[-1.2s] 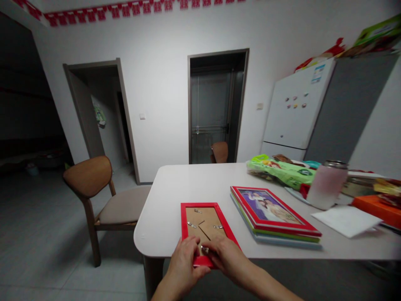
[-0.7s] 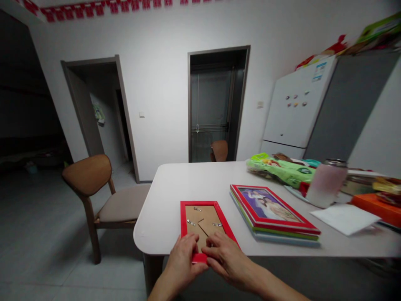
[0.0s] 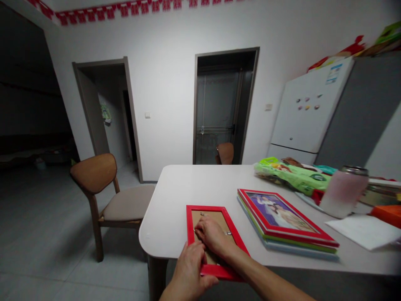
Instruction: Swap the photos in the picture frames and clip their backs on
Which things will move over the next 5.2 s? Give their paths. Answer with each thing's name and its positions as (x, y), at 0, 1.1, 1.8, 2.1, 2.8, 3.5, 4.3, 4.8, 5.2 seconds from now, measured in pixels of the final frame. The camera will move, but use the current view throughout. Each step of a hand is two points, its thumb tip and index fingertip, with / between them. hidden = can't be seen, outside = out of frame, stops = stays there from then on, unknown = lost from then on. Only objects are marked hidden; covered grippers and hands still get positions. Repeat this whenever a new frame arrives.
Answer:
red picture frame (couple in red and black): (214, 239) (216, 239) (286, 199) (288, 206) (219, 187) (212, 182) (212, 182) (207, 184) (219, 200)
photo of couple in red and black: hidden hidden (288, 197) (290, 204) (220, 185) (214, 180) (214, 180) (207, 182) (219, 199)
red picture frame (purple wedding photo): (281, 214) (281, 214) (281, 214) (281, 214) (220, 202) (209, 185) stops
green picture frame: (286, 242) (286, 242) (286, 242) (286, 242) (218, 210) (212, 200) stops
light blue picture frame: (288, 248) (288, 248) (288, 248) (288, 248) (220, 214) (221, 206) stops
left hand: (215, 284)/(211, 255) (214, 280)/(221, 261) (266, 205)/(250, 196) (276, 218)/(264, 206) (203, 205)/(197, 191) (209, 182)/(195, 169) (201, 167)/(218, 190) (201, 196)/(206, 207) (217, 207)/(215, 202)
right hand: (198, 229)/(198, 237) (223, 208)/(222, 215) (297, 199)/(291, 193) (302, 206)/(295, 203) (234, 192)/(233, 192) (234, 178)/(242, 162) (237, 167)/(233, 190) (212, 198)/(208, 192) (225, 201)/(219, 191)

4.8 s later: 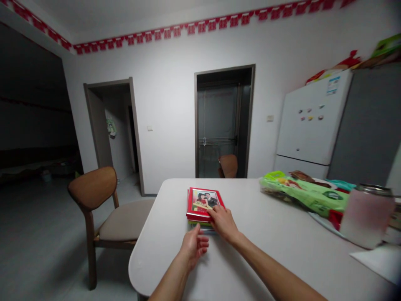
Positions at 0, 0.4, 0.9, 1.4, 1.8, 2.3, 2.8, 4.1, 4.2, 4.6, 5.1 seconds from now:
red picture frame (couple in red and black): (206, 203) (215, 227) (237, 289) (230, 291) (232, 290) (228, 289) (223, 287) (227, 291) (227, 289) outside (231, 289)
brown backing board with clips: hidden hidden (239, 292) (231, 293) (232, 290) (227, 291) (221, 289) (226, 290) (226, 288) (219, 278) (166, 270)
photo of couple in red and black: (206, 201) (216, 225) hidden hidden hidden hidden hidden hidden hidden hidden (228, 280)
left hand: (198, 218)/(204, 231) (214, 234)/(213, 228) outside outside (209, 300)/(203, 264) (199, 292)/(194, 258) (198, 292)/(194, 256) (198, 292)/(195, 258) (198, 291)/(194, 258) (199, 266)/(198, 258) (154, 253)/(153, 257)
right hand: (211, 220)/(206, 213) (223, 228)/(217, 214) (258, 278)/(240, 267) (255, 284)/(241, 264) (248, 279)/(239, 271) (236, 262)/(232, 257) (210, 247)/(208, 244) outside/(220, 292) (227, 299)/(219, 277) (222, 277)/(213, 256) (251, 273)/(246, 255)

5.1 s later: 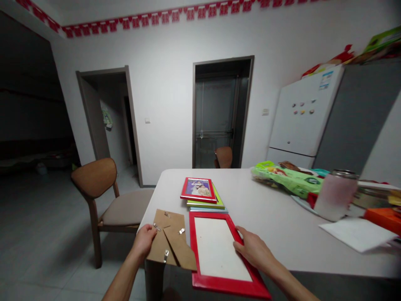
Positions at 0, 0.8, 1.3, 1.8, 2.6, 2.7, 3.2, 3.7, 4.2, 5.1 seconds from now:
red picture frame (couple in red and black): (222, 250) (227, 246) (227, 250) (226, 261) (226, 261) (226, 261) (229, 251) (225, 248) (217, 248) (224, 249)
photo of couple in red and black: (221, 247) (204, 220) (191, 242) (192, 244) (219, 234) (231, 241) (228, 244) (223, 244) (219, 247) (222, 247)
left hand: (158, 228)/(157, 232) (203, 237)/(206, 219) (174, 250)/(172, 237) (176, 257)/(176, 241) (204, 235)/(201, 224) (207, 246)/(199, 226) (220, 298)/(212, 249) (214, 297)/(211, 250) (191, 295)/(188, 247) outside/(203, 251)
right hand: (239, 240)/(236, 227) (233, 227)/(234, 211) (241, 237)/(237, 229) (218, 237)/(215, 225) (229, 225)/(223, 216) (238, 226)/(229, 216) (235, 226)/(226, 222) (231, 231)/(233, 229) (228, 230)/(227, 227) (231, 228)/(229, 229)

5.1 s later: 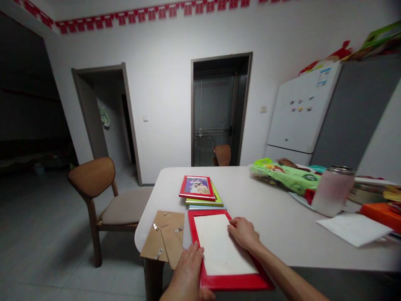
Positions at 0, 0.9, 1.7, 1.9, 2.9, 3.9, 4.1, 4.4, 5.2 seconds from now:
brown backing board with clips: (164, 236) (164, 236) (164, 236) (164, 236) (177, 231) (221, 241) (221, 241) (223, 241) (224, 242)
left hand: outside/(203, 249) outside/(200, 246) outside/(203, 246) outside/(204, 246) (166, 258)/(167, 230) (223, 272)/(212, 245) (235, 290)/(224, 254) (229, 292)/(219, 252) (229, 291)/(219, 253)
right hand: (230, 226)/(228, 226) (232, 224)/(227, 217) (234, 224)/(228, 217) (234, 226)/(227, 222) (188, 244)/(183, 230) (236, 253)/(225, 243) (232, 253)/(223, 243) (235, 238)/(230, 235) (239, 237)/(233, 239)

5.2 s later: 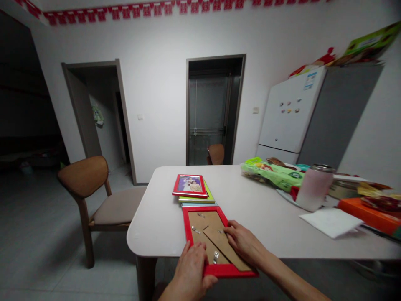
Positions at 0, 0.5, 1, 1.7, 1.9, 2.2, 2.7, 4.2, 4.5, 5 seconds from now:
red picture frame (couple in red and black): (213, 239) (210, 240) (209, 240) (210, 242) (211, 242) (211, 245) (209, 244) (263, 221) stops
red picture frame (purple wedding photo): (190, 185) (190, 185) (190, 185) (190, 185) (190, 185) (190, 185) (190, 185) (190, 185) (190, 183) (200, 204)
left hand: (217, 285)/(209, 249) (214, 286)/(208, 249) (212, 290)/(207, 256) (211, 293)/(206, 267) (211, 292)/(207, 261) (210, 296)/(206, 257) (210, 274)/(212, 261) (225, 228)/(218, 214) (205, 215)/(202, 210) (192, 207)/(193, 205)
right hand: (228, 234)/(223, 235) (217, 270)/(213, 272) (213, 261)/(211, 266) (200, 232)/(196, 235) (196, 231)/(194, 237) (200, 220)/(199, 223) (204, 212)/(206, 217) (240, 202)/(238, 198) (199, 197)/(199, 191) (204, 227)/(200, 217)

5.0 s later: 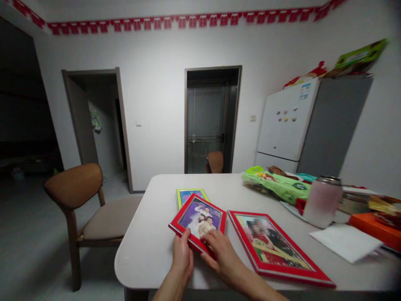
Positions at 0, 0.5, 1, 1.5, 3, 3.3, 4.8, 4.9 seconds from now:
red picture frame (purple wedding photo): (199, 222) (218, 266) (214, 275) (213, 274) (208, 271) (210, 271) (215, 268) (214, 267)
brown backing board with clips: hidden (218, 264) (214, 273) (213, 272) (208, 270) (209, 270) hidden (150, 253)
left hand: (191, 225)/(191, 222) outside/(232, 282) outside/(234, 300) outside/(209, 293) outside/(204, 280) outside/(206, 285) unknown

